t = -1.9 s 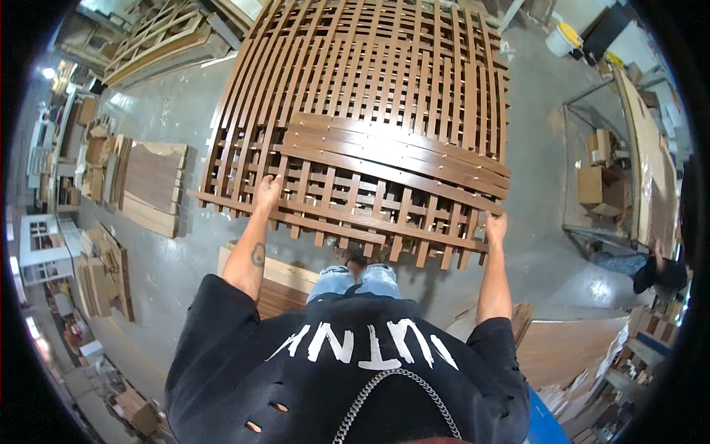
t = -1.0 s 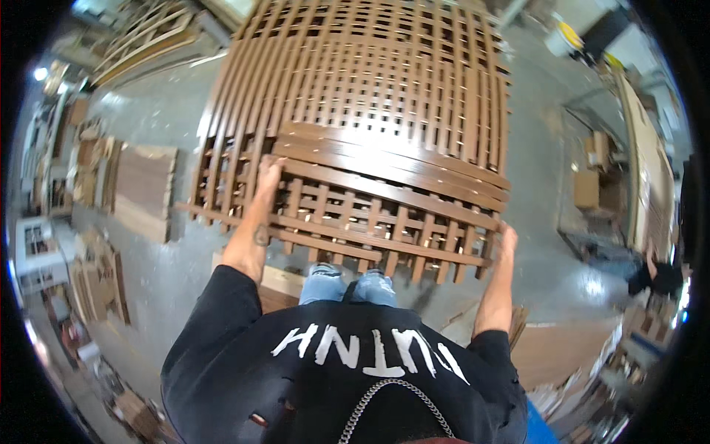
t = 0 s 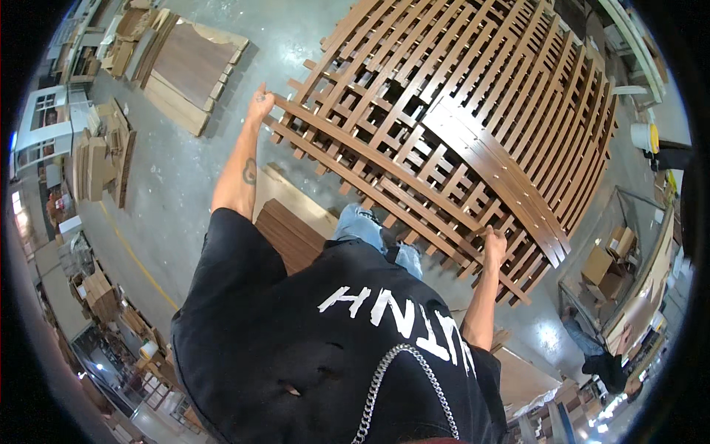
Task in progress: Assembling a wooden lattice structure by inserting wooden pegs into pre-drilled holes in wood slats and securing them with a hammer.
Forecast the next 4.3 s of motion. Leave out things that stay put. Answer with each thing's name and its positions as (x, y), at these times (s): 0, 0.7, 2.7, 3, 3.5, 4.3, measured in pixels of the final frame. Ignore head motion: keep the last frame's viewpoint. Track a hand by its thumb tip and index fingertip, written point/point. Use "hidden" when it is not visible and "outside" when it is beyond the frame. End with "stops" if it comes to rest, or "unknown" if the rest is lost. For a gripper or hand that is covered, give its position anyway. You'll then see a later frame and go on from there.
long brown wooden slat: (377, 159) (375, 165) (381, 160) (380, 160) (384, 167) (393, 172)
long brown wooden slat: (488, 173) (488, 173) (488, 173) (488, 173) (488, 173) (489, 188)
left hand: (269, 94)/(262, 82) (277, 96)/(272, 85) (282, 91)/(280, 91) (283, 88)/(281, 91) (281, 92)/(275, 89) (278, 204)/(277, 201)
right hand: (488, 227)/(493, 231) (476, 232)/(486, 236) (479, 229)/(484, 229) (481, 229)/(485, 234) (483, 234)/(485, 236) (507, 222)/(517, 208)

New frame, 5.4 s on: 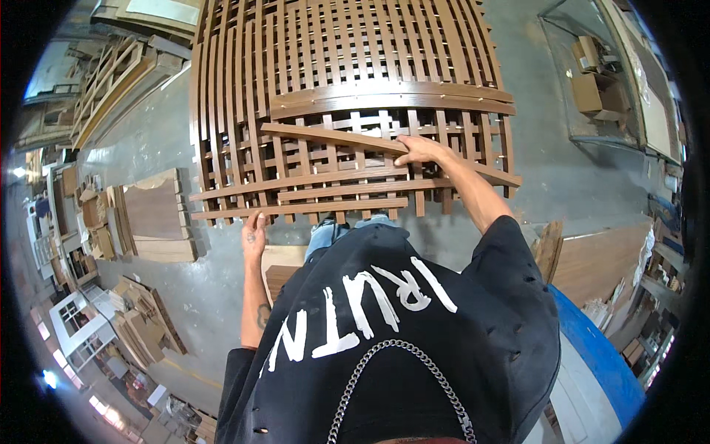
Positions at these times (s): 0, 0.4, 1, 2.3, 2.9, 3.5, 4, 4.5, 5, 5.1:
long brown wooden slat: (390, 147) (399, 141) (397, 155) (389, 156) (390, 156) (390, 155) (387, 155) (385, 155) (373, 155) (373, 155)
left hand: (263, 214)/(263, 213) (265, 221)/(266, 218) (268, 176)/(268, 174) (255, 153)/(264, 158) (258, 155)/(261, 163) (261, 158)/(265, 170) (261, 158)/(266, 166) (257, 159)/(262, 168) (281, 184)/(282, 185) (277, 197)/(280, 196)
right hand: (398, 163)/(398, 142) (416, 150)/(410, 137) (419, 163)/(417, 153) (519, 152)/(524, 151) (517, 152)/(523, 150) (516, 148)/(525, 146) (517, 149)/(525, 147) (516, 148)/(524, 146) (448, 117)/(450, 103) (424, 113)/(425, 96)

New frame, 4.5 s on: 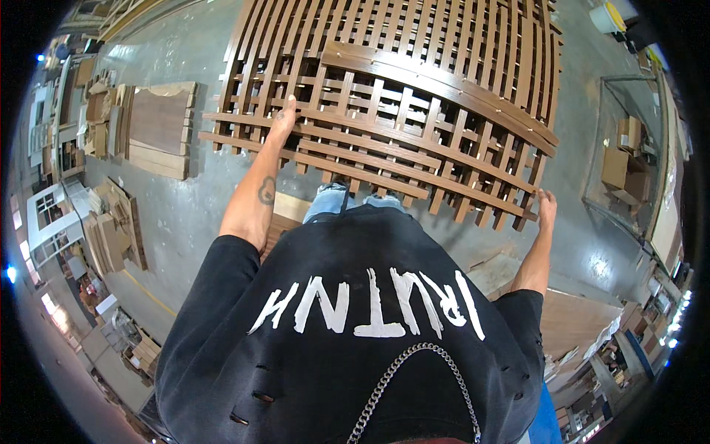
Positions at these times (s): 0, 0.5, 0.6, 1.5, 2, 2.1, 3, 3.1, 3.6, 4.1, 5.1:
long brown wooden slat: (442, 91) (449, 94) (445, 92) (412, 97) (377, 85) (360, 85) (311, 104) (311, 105) (323, 109) stops
left hand: (292, 97)/(291, 107) (310, 130)/(309, 132) (301, 143)/(302, 143) (267, 216)/(273, 216) (266, 161)/(268, 162) (287, 171)/(288, 165) (210, 132)/(224, 137) (210, 131)/(224, 137) (216, 97)/(216, 102) (217, 92)/(219, 98) (196, 160)/(201, 163)
right hand: (541, 189)/(547, 191) (496, 133)/(504, 122) (475, 120)/(483, 104) (445, 121)/(448, 104) (407, 116)/(419, 100) (379, 111)/(395, 98) (326, 108)/(336, 98) (328, 109)/(337, 100) (374, 103)/(382, 101) (445, 122)/(456, 130) (460, 93)/(462, 78)

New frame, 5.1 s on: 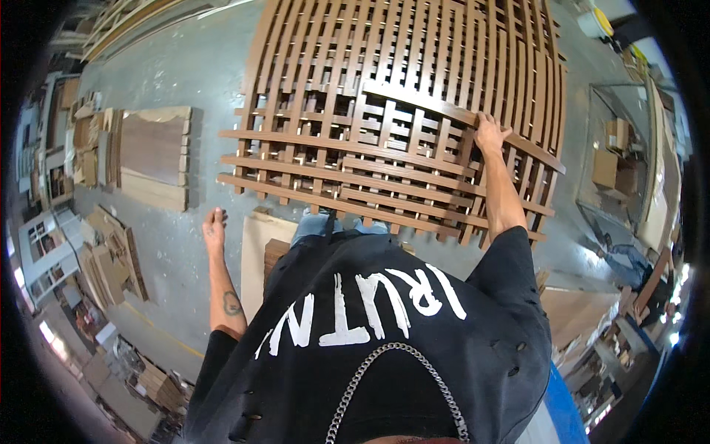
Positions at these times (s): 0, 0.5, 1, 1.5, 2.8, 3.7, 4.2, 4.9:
long brown wooden slat: (469, 119) (452, 127) (462, 163) (457, 146) (453, 153) (450, 149) (455, 152) (448, 148)
left hand: (216, 209)/(220, 210) (271, 169)/(257, 157) (322, 111)/(306, 106) (333, 122)/(321, 114) (332, 136)/(331, 130) (315, 143)/(315, 125) (288, 207)/(286, 199) (299, 241)/(300, 237)
right hand: (482, 130)/(482, 114) (472, 141)/(468, 122) (454, 152)/(450, 147) (454, 158)/(457, 141) (549, 189)/(553, 186) (545, 188)/(554, 180) (508, 169)/(510, 154) (451, 154)/(444, 141)

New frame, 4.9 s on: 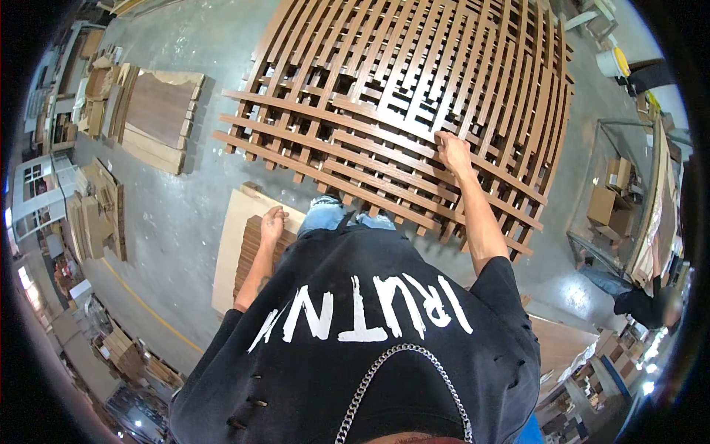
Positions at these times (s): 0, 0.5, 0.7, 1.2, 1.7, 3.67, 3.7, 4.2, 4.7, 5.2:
long brown wooden slat: (437, 174) (437, 174) (437, 174) (437, 174) (430, 152) (426, 144) (426, 144) (423, 149) (435, 144) (435, 144)
long brown wooden slat: (442, 141) (442, 140) (442, 140) (440, 138) (459, 127) stops
left hand: (279, 211)/(282, 208) (275, 208)/(278, 205) (275, 207)/(278, 205) (276, 210)/(279, 208) (277, 221)/(281, 219) (286, 220)/(288, 217) (286, 220)/(288, 217) (287, 216)/(289, 215) (286, 167)/(281, 159) (317, 144)/(319, 132)
right hand: (444, 148)/(439, 135) (443, 149)/(440, 135) (445, 148)/(439, 134) (444, 148)/(438, 134) (431, 144)/(432, 130) (397, 152)/(405, 129) (397, 151)/(405, 130) (402, 147)/(397, 133) (404, 140)/(403, 124) (404, 172)/(406, 163)

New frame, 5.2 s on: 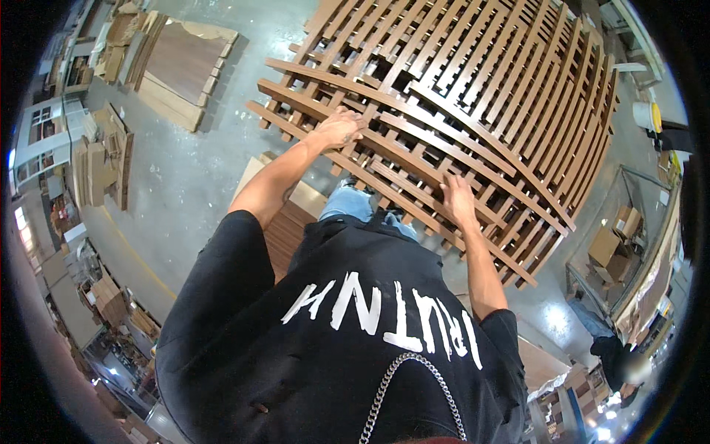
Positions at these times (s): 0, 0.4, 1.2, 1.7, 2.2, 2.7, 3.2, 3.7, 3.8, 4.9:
long brown wooden slat: (366, 137) (366, 137) (380, 144) stops
long brown wooden slat: (346, 164) (346, 164) (346, 164) (346, 164) (346, 164) (362, 173) (365, 177) stops
left hand: (361, 139)/(365, 125) (350, 143)/(369, 122) (340, 130)/(355, 122) (348, 145)/(359, 125) (365, 188)/(396, 153) (365, 182)/(392, 151) (360, 176)/(394, 155) (358, 178)/(391, 155) (354, 182)/(387, 154) (322, 158)/(326, 151)
right hand: (444, 187)/(447, 177) (436, 196)/(447, 181) (458, 209)/(464, 199) (446, 221)/(464, 200) (445, 237)/(463, 204) (444, 239)/(463, 204) (446, 241)/(458, 204) (444, 242)/(461, 205) (445, 244)/(465, 207) (461, 253)/(467, 244)

